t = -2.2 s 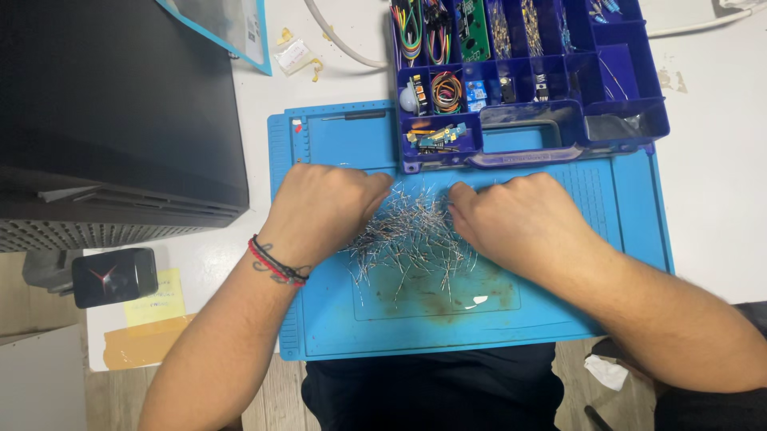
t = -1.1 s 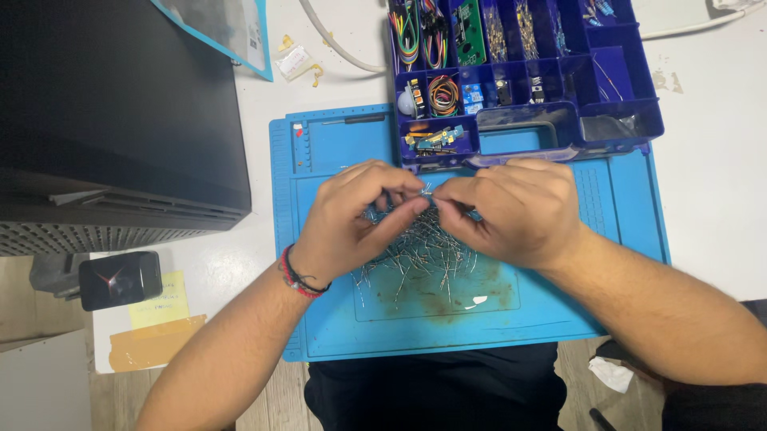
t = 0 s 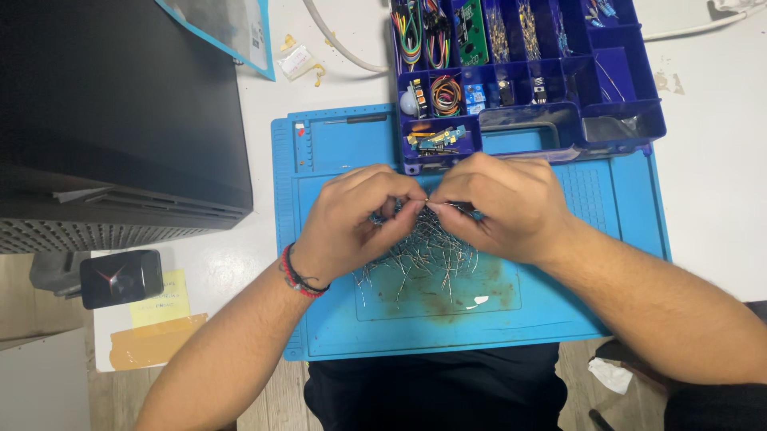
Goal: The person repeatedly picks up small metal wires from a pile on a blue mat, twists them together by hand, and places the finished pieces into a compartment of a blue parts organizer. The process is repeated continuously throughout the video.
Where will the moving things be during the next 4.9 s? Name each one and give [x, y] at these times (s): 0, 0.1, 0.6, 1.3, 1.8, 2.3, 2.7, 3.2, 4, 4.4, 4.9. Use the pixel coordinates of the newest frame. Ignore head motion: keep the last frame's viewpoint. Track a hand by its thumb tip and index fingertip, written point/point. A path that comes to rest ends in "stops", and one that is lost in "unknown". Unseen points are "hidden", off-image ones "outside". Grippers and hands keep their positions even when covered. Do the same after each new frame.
right hand: [432, 196]/[436, 202] [433, 195]/[438, 199] [431, 190]/[430, 196] [427, 196]/[430, 182] [432, 191]/[433, 188] [436, 181]/[435, 188] [435, 183]/[435, 175] [430, 194]/[429, 194] [432, 193]/[426, 185] [439, 189]/[431, 171] [434, 189]/[432, 190]

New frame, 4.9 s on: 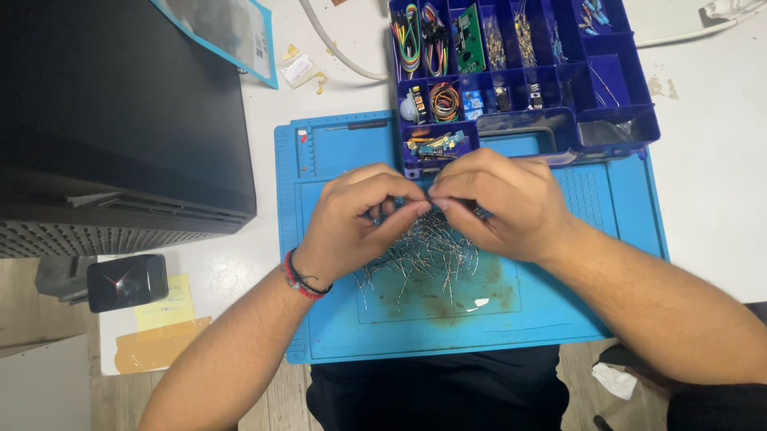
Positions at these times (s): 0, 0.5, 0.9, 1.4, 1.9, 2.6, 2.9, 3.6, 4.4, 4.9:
small resistor with thin wire leads: [430, 200] [538, 48] hidden hidden hidden hidden hidden hidden hidden hidden
left hand: [425, 202]/[427, 195] [416, 190]/[418, 171] [421, 197]/[423, 179] [367, 164]/[379, 156] [324, 207]/[339, 181] [380, 224]/[383, 222] [390, 224]/[388, 219] [417, 201]/[429, 199] [419, 203]/[423, 194] [422, 204]/[423, 194]
right hand: [435, 192]/[432, 193] [550, 52]/[554, 55] [536, 42]/outside [470, 154]/[500, 160] [425, 223]/[446, 224] [428, 225]/[429, 209] [422, 229]/[424, 210] [430, 193]/[437, 196] stops

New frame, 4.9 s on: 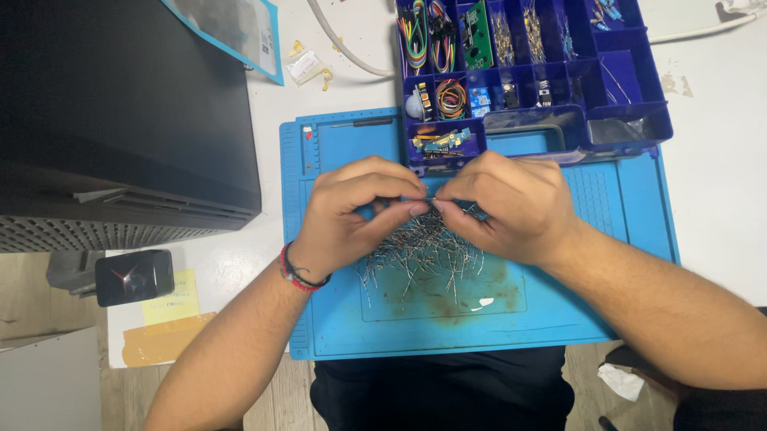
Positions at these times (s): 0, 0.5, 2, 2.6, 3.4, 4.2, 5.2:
small resistor with thin wire leads: [431, 199] [433, 200] [431, 203] [433, 207] [433, 204] [430, 202] [551, 37]
left hand: [426, 204]/[427, 194] [426, 205]/[428, 201] [423, 203]/[417, 204] [422, 208]/[418, 205] [431, 210]/[433, 202] [419, 199]/[423, 201] [392, 175]/[403, 171]
right hand: [437, 190]/[439, 196] [438, 190]/[445, 197] [435, 199]/[441, 204] [437, 201]/[443, 204] [434, 198]/[438, 201] [435, 194]/[441, 202] [560, 44]/[567, 54]

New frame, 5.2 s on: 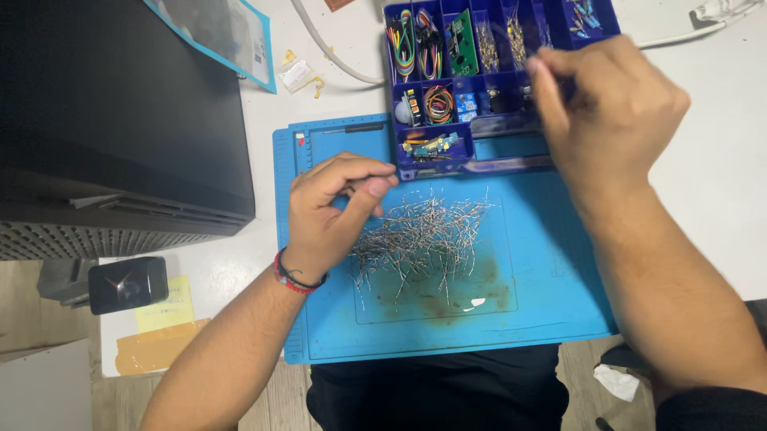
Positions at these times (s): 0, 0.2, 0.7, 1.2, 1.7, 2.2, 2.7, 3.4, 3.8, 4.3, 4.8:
small resistor with thin wire leads: [531, 46] [539, 23] hidden hidden hidden hidden hidden hidden hidden hidden hidden
small resistor with thin wire leads: hidden hidden hidden hidden hidden [425, 207] [423, 209] [430, 200] [427, 181] [424, 201] [423, 205]
left hand: [382, 178]/[393, 175] [399, 190]/[403, 190] [423, 218]/[417, 210] [424, 244]/[421, 225] [425, 228]/[420, 226] [421, 212]/[423, 208] [419, 214]/[419, 194] [416, 205]/[426, 197] [407, 192]/[413, 186] [414, 201]/[422, 198] [412, 202]/[424, 198]
right hand: [540, 52]/[547, 61] [559, 36]/[564, 46] [540, 33]/[557, 36] [483, 111]/[489, 122] [427, 205]/[436, 192] [423, 207]/[418, 194] [428, 203]/[423, 204] [440, 197]/[442, 206] [444, 180]/[445, 176] [433, 200]/[432, 188] [432, 199]/[430, 200]

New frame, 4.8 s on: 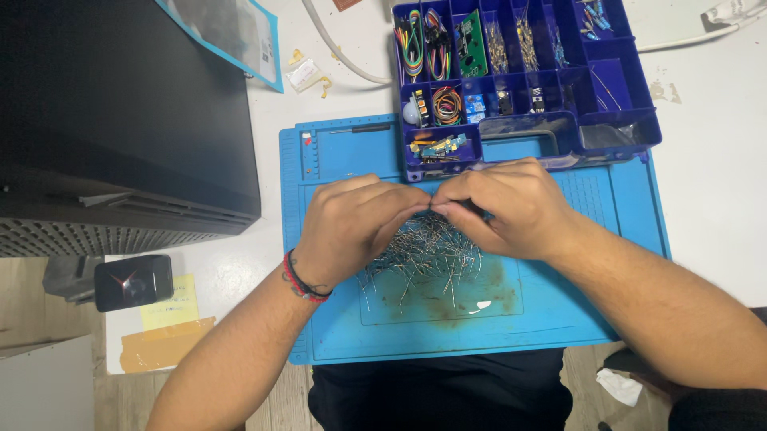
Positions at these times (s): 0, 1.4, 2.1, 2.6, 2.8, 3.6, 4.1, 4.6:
small resistor with thin wire leads: [430, 206] [429, 200] [432, 207] [430, 207] [431, 208] [432, 198] [528, 63] hidden
left hand: [419, 203]/[431, 199] [418, 197]/[422, 198] [425, 209]/[423, 206] [423, 208]/[427, 208] [423, 209]/[427, 208] [419, 203]/[432, 199] [422, 210]/[424, 187] [433, 221]/[431, 200]
right hand: [440, 200]/[438, 201] [435, 198]/[441, 201] [433, 203]/[440, 205] [433, 198]/[436, 205] [434, 200]/[435, 207] [440, 193]/[443, 197] [539, 71]/[537, 61] [588, 37]/[606, 12]

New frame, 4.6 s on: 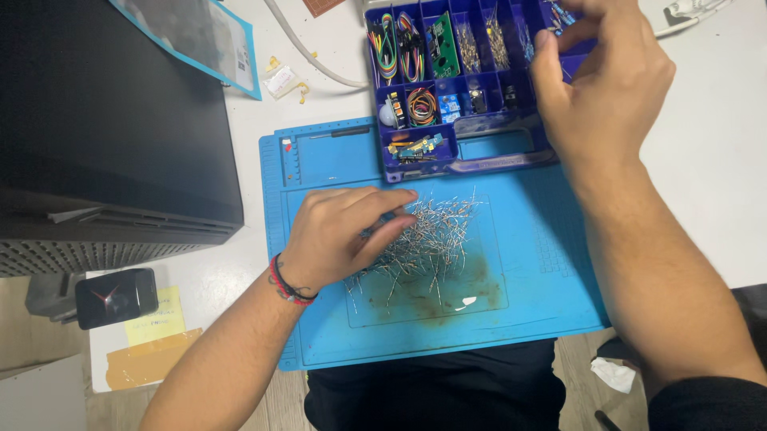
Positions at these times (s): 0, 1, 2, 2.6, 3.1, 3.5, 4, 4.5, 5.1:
left hand: [413, 220]/[409, 200] [406, 241]/[410, 221] [403, 222]/[398, 222] [410, 218]/[406, 200] [401, 200]/[404, 199] [401, 209]/[407, 208] [402, 208]/[407, 209] [404, 208]/[407, 213] [399, 204]/[404, 207]
right hand: [552, 34]/[567, 10] [443, 214]/[429, 203] [432, 203]/[437, 202] [431, 199]/[432, 195] [417, 203]/[417, 196] [413, 208]/[417, 202] [412, 214]/[418, 200] [415, 210]/[416, 200] [417, 211]/[414, 212]

